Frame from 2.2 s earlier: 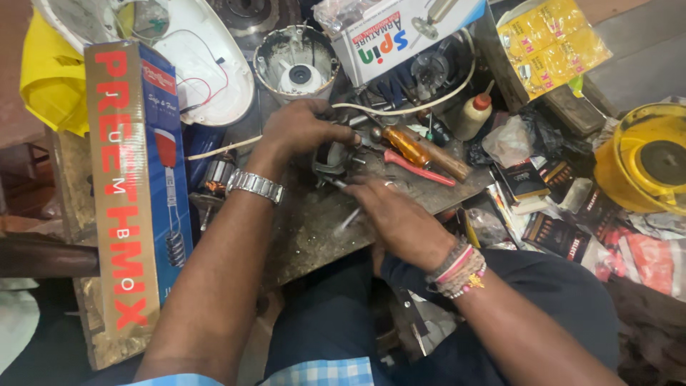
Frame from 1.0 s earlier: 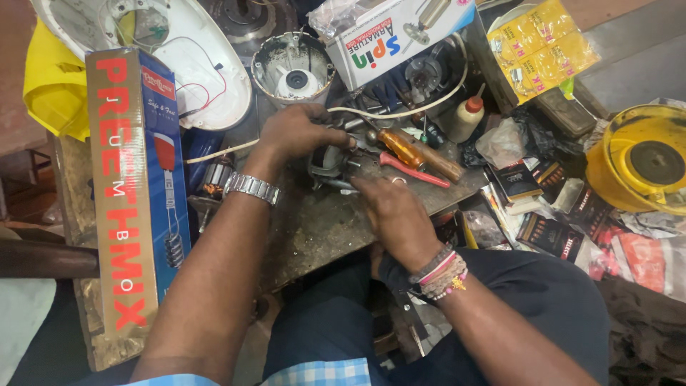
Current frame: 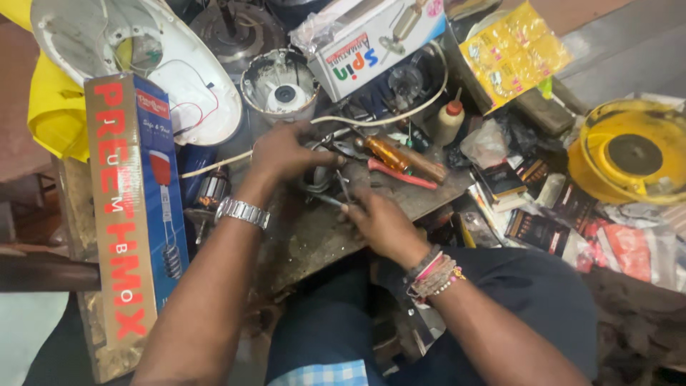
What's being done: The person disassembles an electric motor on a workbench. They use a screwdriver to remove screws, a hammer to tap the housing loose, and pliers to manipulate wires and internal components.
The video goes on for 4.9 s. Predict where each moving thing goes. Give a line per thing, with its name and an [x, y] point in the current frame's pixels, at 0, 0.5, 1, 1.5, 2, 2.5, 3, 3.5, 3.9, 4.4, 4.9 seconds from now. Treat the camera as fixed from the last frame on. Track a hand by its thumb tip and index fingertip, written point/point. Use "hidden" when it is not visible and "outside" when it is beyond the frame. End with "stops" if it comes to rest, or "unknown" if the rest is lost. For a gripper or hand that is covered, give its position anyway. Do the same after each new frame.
electric motor: [313, 174] [316, 178] [313, 175] [314, 175] [315, 178] [318, 179] [322, 182] [326, 180] stops
metal T-handle socket wrench: [337, 202] [368, 166] [355, 168] [350, 167] [345, 175] [386, 193] [376, 184] stops
left hand: [335, 162]/[314, 132] [335, 190]/[314, 149] [334, 192]/[314, 156] [335, 190]/[314, 155] [333, 192]/[315, 155] [333, 195]/[309, 158] [324, 166]/[315, 154] [319, 164]/[311, 157] stops
right hand: [345, 209]/[348, 205] [376, 188]/[374, 169] [374, 191]/[367, 171] [382, 202]/[357, 174] [371, 198]/[371, 178] [385, 187]/[390, 183] [337, 208]/[364, 170] [314, 206]/[356, 151] [318, 210]/[352, 159] [315, 206]/[350, 154] [318, 203]/[350, 157]

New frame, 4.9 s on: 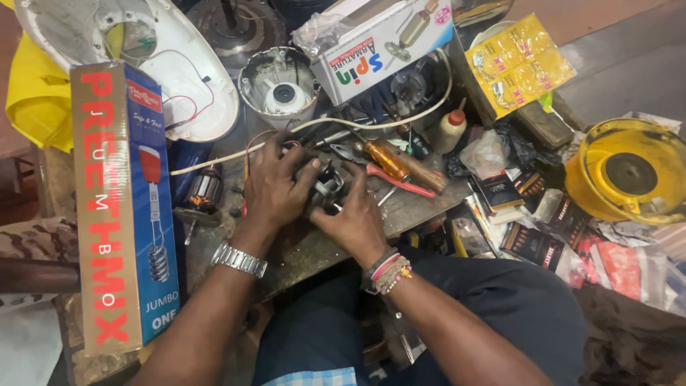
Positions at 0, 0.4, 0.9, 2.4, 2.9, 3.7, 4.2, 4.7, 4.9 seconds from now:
electric motor: [325, 181] [323, 182] [320, 183] [306, 182] [311, 184] [315, 179] [319, 178] [309, 184] [313, 182]
wooden-handled hammer: [415, 167] [415, 167] [403, 154] [387, 131] [338, 145] [404, 173] stops
left hand: [316, 165]/[307, 155] [316, 164]/[307, 156] [316, 164]/[309, 156] [290, 141]/[265, 120] [323, 187]/[259, 108] [333, 155]/[294, 120] [331, 156]/[292, 124] stops
right hand: [314, 205]/[349, 159] [312, 207]/[347, 158] [376, 170]/[385, 142] [396, 174]/[408, 126] [353, 175]/[352, 132] [333, 205]/[362, 163] [319, 190]/[360, 147] [326, 183]/[354, 156] [366, 206]/[375, 193]

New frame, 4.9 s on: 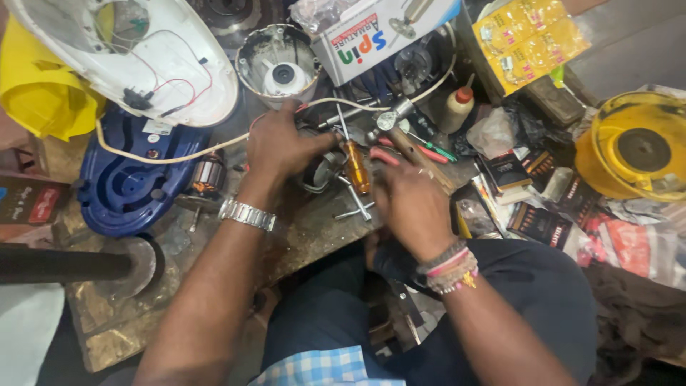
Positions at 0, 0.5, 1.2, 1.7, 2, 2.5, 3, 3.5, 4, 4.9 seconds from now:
electric motor: [318, 166] [320, 162] [325, 160] [319, 162] [319, 164] [319, 167] [319, 167] [320, 164] [322, 163] [343, 159]
metal T-handle socket wrench: [357, 203] [363, 201] [377, 193] stops
oil bottle with red nozzle: [457, 109] [457, 109] [457, 109] [457, 109] [457, 109] [457, 109] [457, 109] [457, 109] [462, 103] [468, 132]
left hand: [334, 140]/[296, 108] [337, 137]/[299, 106] [336, 137]/[304, 111] [336, 137]/[302, 112] [335, 139]/[300, 112] [334, 139]/[301, 114] [334, 141]/[299, 114] [334, 139]/[300, 114] [338, 138]/[300, 113] [374, 137]/[331, 105]
right hand: [373, 190]/[382, 176] [359, 215]/[363, 190] [316, 229]/[315, 173] [340, 206]/[353, 188] [341, 184]/[355, 176] [343, 188]/[350, 182] [353, 175]/[343, 212] [362, 164]/[358, 185] [445, 128]/[471, 105] [460, 145]/[488, 103]

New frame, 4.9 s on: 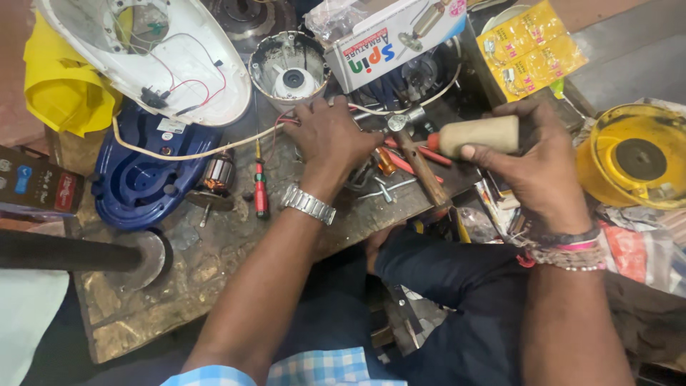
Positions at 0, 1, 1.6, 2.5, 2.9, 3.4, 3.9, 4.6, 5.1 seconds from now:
electric motor: [348, 161] [348, 143] [347, 144] [346, 140] [343, 154] [334, 153] [334, 153] [336, 158] [340, 166]
oil bottle with red nozzle: [475, 137] [426, 154] [425, 156] [452, 149] [438, 172] [415, 164] [417, 165] [461, 132] [465, 114]
left hand: [381, 140]/[339, 107] [393, 133]/[373, 111] [393, 137]/[374, 113] [391, 138]/[368, 110] [362, 131]/[331, 106] [351, 124]/[321, 116] [349, 125]/[318, 125] [355, 127]/[320, 117] [358, 140]/[322, 116]
right hand: [467, 149]/[494, 110] [418, 171]/[439, 126] [419, 174]/[440, 132] [443, 165]/[475, 123] [434, 182]/[456, 152] [407, 173]/[430, 148] [412, 175]/[434, 150] [476, 141]/[485, 136] [455, 132]/[475, 99]

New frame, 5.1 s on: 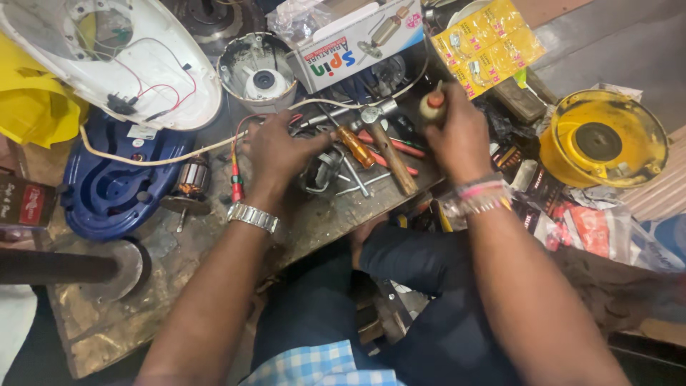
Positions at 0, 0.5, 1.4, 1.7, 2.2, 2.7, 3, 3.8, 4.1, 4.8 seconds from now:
electric motor: [315, 166] [312, 171] [311, 173] [311, 172] [312, 173] [313, 174] [314, 172] [302, 174] stops
wooden-handled hammer: [389, 153] [389, 153] [389, 153] [389, 153] [389, 153] [389, 153] [383, 158] [392, 162] [392, 165] [383, 130]
left hand: [331, 139]/[295, 118] [330, 144]/[291, 119] [331, 148]/[296, 124] [332, 150]/[300, 126] [333, 146]/[295, 126] [330, 148]/[292, 125] [329, 148]/[288, 121] [243, 255]/[184, 212] [235, 262]/[149, 201] [270, 256]/[165, 183]
right hand: [426, 126]/[441, 92] [418, 144]/[426, 130] [321, 237]/[321, 184] [323, 238]/[324, 181] [319, 253]/[326, 227] [344, 254]/[361, 242] [377, 202]/[386, 193] [401, 209]/[406, 202] [409, 176]/[419, 160] [394, 159]/[404, 132]

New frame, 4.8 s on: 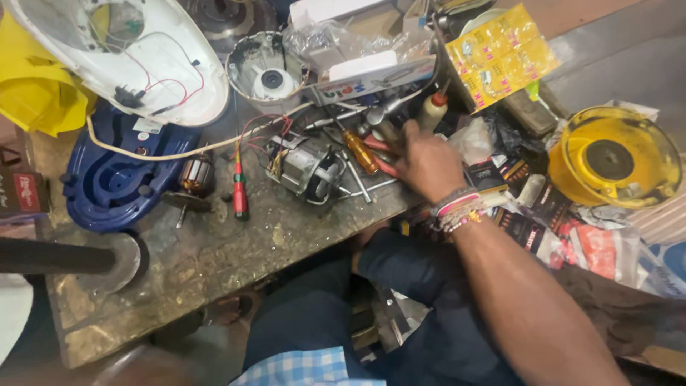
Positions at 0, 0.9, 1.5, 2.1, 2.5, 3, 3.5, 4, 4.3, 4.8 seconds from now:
electric motor: [305, 167] [305, 169] [307, 174] [282, 185] [285, 188] [299, 184] [318, 183] [309, 194] stops
wooden-handled hammer: [392, 135] [399, 136] [399, 134] [404, 129] [409, 123] [433, 136] stops
red-handled pliers: [381, 155] [381, 155] [381, 155] [381, 155] [381, 155] [375, 148] [395, 159] stops
left hand: [274, 260]/[170, 179] [300, 164]/[238, 175] [310, 151]/[256, 158] [285, 208]/[254, 117] [286, 205]/[264, 124] [303, 206]/[309, 138] [328, 185]/[330, 154] [321, 169]/[314, 160] [318, 167]/[311, 162] [312, 164]/[305, 160]
right hand: [399, 164]/[410, 138] [381, 158]/[382, 149] [374, 159]/[395, 158] [386, 159]/[402, 157] [384, 160]/[387, 147] [377, 163]/[374, 148] [340, 183]/[340, 166] [331, 180]/[336, 179] stops

